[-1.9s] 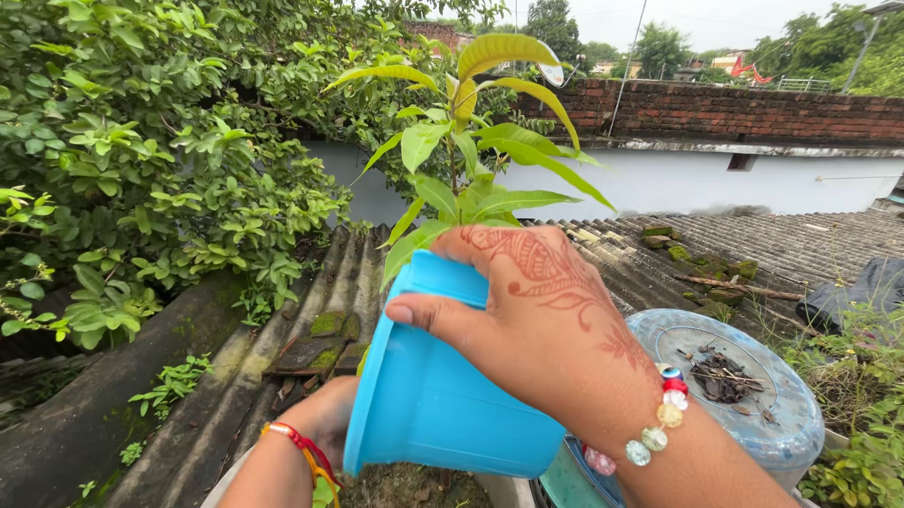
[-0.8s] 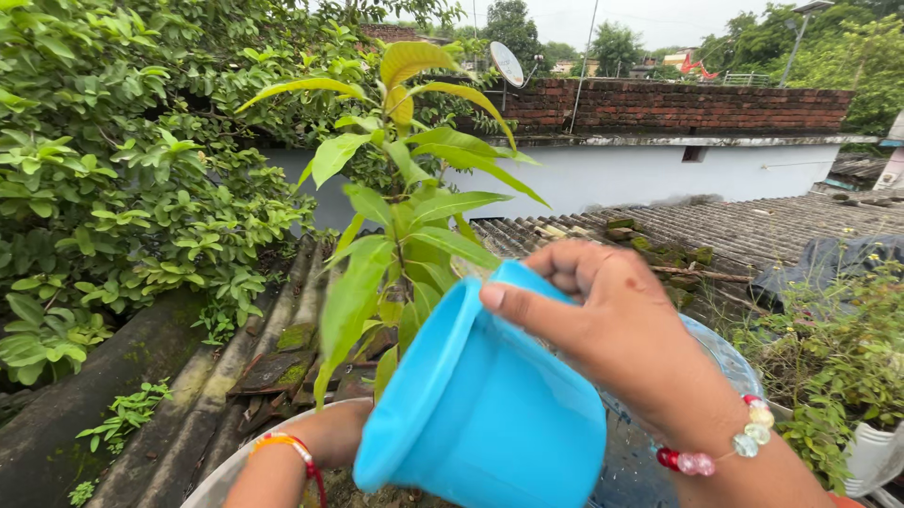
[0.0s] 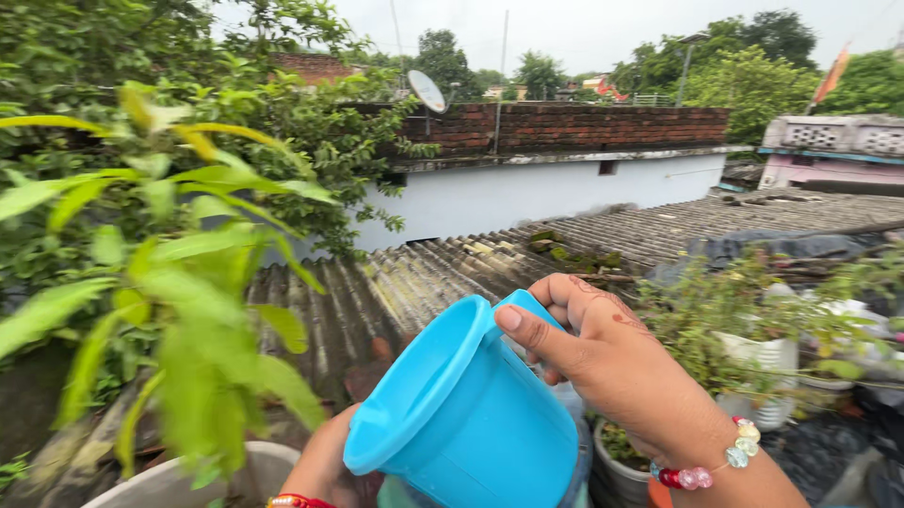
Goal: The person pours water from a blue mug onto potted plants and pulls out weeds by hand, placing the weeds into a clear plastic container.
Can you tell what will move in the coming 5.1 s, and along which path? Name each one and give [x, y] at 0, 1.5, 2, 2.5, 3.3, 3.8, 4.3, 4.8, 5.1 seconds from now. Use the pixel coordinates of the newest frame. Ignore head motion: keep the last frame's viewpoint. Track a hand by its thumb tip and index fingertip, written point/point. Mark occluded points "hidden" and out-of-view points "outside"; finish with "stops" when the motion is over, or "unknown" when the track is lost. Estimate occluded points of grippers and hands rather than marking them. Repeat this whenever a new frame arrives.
blue plastic mug: [466, 409] [666, 336] [753, 330] [832, 312] [779, 276] [766, 277] [771, 235] [767, 235] [780, 224]
left hand: [373, 401]/[384, 412] [563, 314]/[581, 323] [595, 336]/[603, 346] [638, 356]/[653, 364] [670, 325]/[689, 332] [667, 337]/[678, 342] [646, 302]/[656, 308] [646, 293]/[646, 290] [662, 270]/[669, 280]
right hand: [494, 306]/[515, 329] [754, 264]/[748, 282] [793, 261]/[803, 259] [833, 264]/[821, 252] [769, 237]/[760, 221] [765, 239]/[763, 224] [799, 196]/[794, 183] [784, 195]/[776, 185] [788, 200]/[789, 174]

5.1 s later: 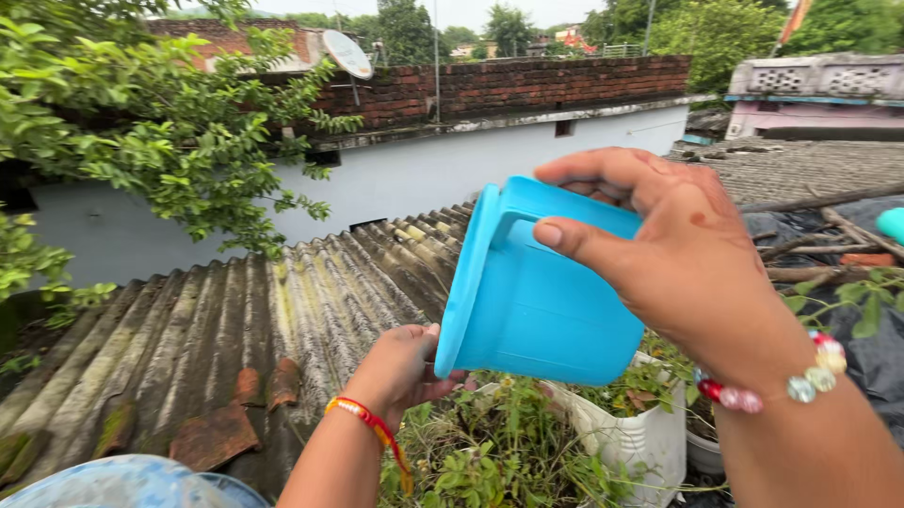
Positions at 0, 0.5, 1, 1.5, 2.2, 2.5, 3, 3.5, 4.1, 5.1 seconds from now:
blue plastic mug: [540, 289] [591, 245] [654, 223] [710, 237] [675, 254] [628, 244] [621, 268] [751, 184] [778, 149] [807, 186]
left hand: [438, 331]/[453, 345] [510, 288]/[521, 291] [536, 218]/[542, 231] [560, 208]/[562, 217] [536, 295]/[522, 262] [517, 293]/[497, 251] [514, 274]/[524, 280] [634, 243]/[652, 241] [653, 244]/[661, 244] [645, 200]/[655, 196]
right hand: [549, 239]/[561, 180] [561, 199]/[556, 152] [790, 151]/[793, 134] [843, 153]/[853, 131] [760, 170]/[768, 145] [694, 169]/[703, 133] [655, 186]/[663, 151] [736, 115]/[742, 84] [756, 100]/[747, 58] outside

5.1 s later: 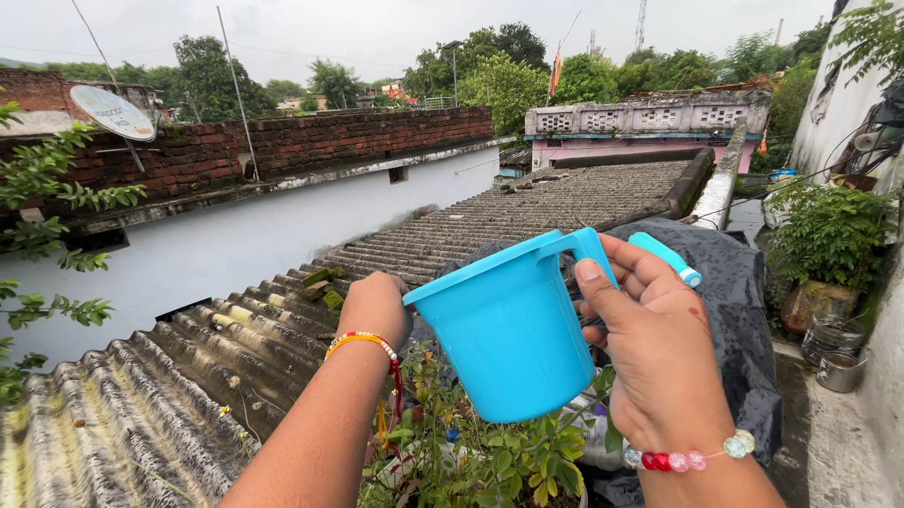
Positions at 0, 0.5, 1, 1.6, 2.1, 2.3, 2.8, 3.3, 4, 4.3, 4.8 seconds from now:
blue plastic mug: [506, 327] [491, 345] [403, 422] outside outside outside outside hidden hidden outside outside
left hand: [400, 314]/[411, 306] [388, 343]/[376, 319] [321, 465]/[289, 448] outside outside outside outside outside outside outside outside
right hand: [582, 266]/[589, 242] [561, 283]/[568, 254] [414, 359]/[421, 319] outside/[169, 439] outside outside outside unknown

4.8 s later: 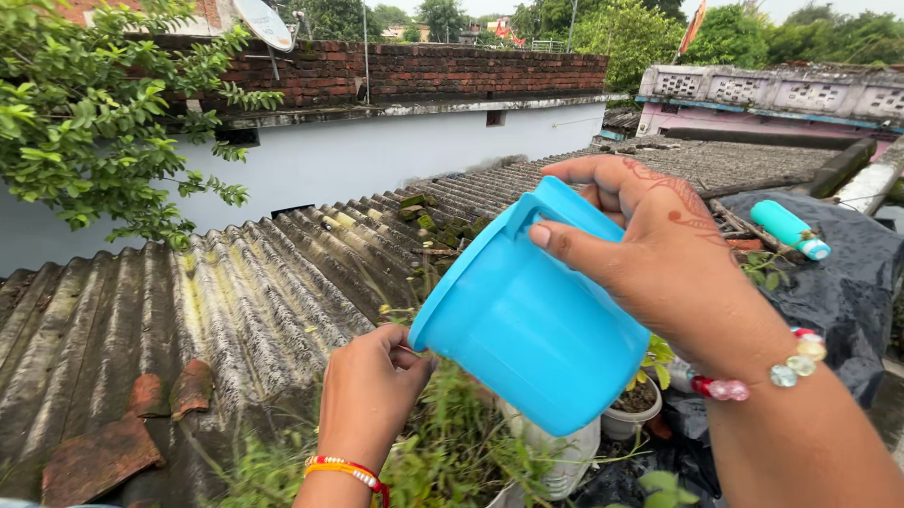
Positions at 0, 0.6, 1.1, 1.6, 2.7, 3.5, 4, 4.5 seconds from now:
blue plastic mug: [534, 310] [607, 335] [608, 350] [602, 366] [606, 398] [611, 389] [608, 400] [603, 398]
left hand: [430, 360]/[416, 352] [494, 379]/[488, 372] [473, 420]/[468, 417] [483, 476]/[501, 469] [479, 460]/[479, 458] [473, 430]/[477, 426] [474, 429]/[475, 432] [476, 433]/[474, 436]
right hand: [545, 239]/[561, 185] [620, 271]/[608, 234] [619, 308]/[609, 274] [613, 348]/[604, 335] [613, 367]/[604, 352] [627, 367]/[632, 377] [629, 380]/[627, 369] [622, 378]/[632, 389]

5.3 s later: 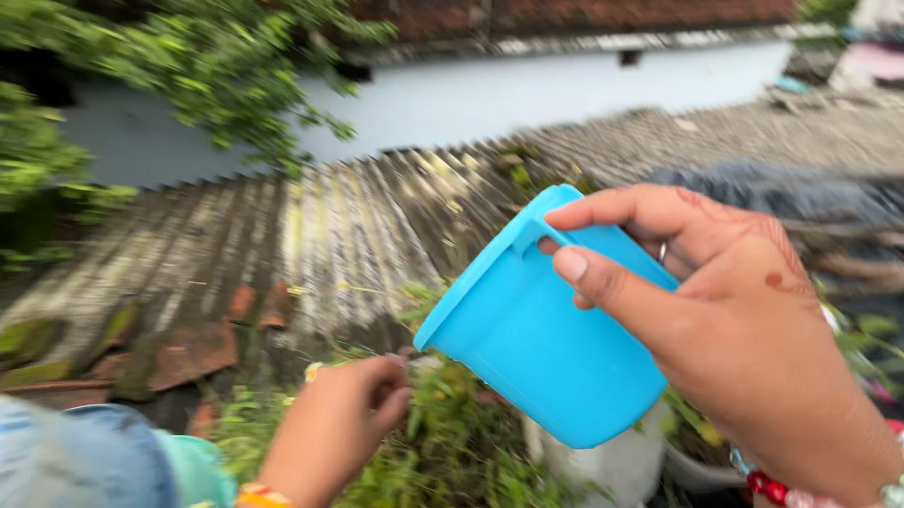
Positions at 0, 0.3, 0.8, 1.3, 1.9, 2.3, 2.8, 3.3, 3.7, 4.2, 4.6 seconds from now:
blue plastic mug: [544, 322] [189, 257] outside outside outside outside outside [31, 488] [131, 416] [302, 323] [526, 350]
left hand: [406, 393]/[400, 381] [126, 400]/[113, 402] outside outside outside outside outside outside [16, 349]/[16, 321] [176, 282]/[209, 268] [315, 322]/[265, 272]
right hand: [572, 265]/[562, 223] [68, 95]/[83, 61] outside outside outside outside outside outside/[49, 323] [69, 294]/[169, 266] [367, 196]/[418, 173] [531, 217]/[566, 166]

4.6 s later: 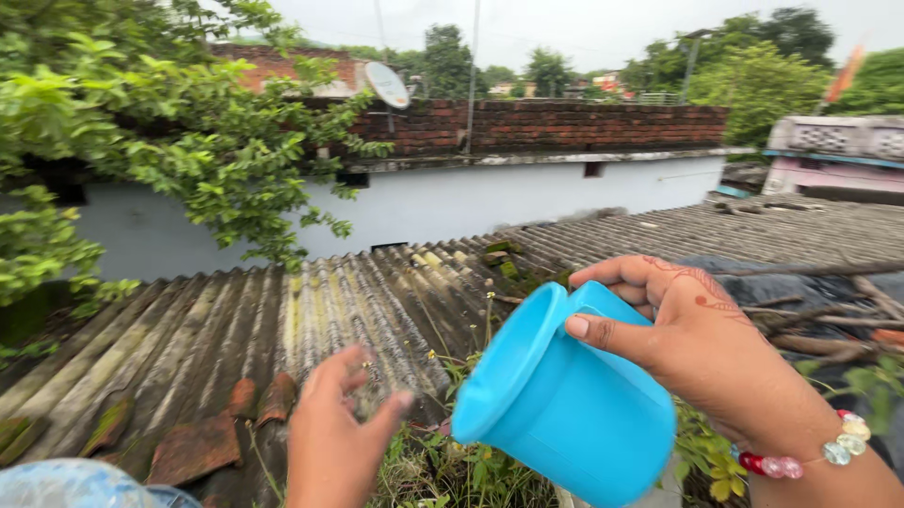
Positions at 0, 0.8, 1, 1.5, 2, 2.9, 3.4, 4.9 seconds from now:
blue plastic mug: [568, 395] outside outside outside outside outside hidden hidden
left hand: [401, 393]/[363, 357] [529, 451]/[526, 430] [604, 454]/[600, 427] [769, 450]/[693, 367] [590, 380]/[486, 279] [275, 434]/[254, 373] [312, 474]/[304, 445] outside/[431, 498]
right hand: [566, 320]/[576, 289] [885, 498]/outside outside outside outside [460, 375]/[477, 324] [366, 446]/[370, 440] [500, 481]/[481, 476]

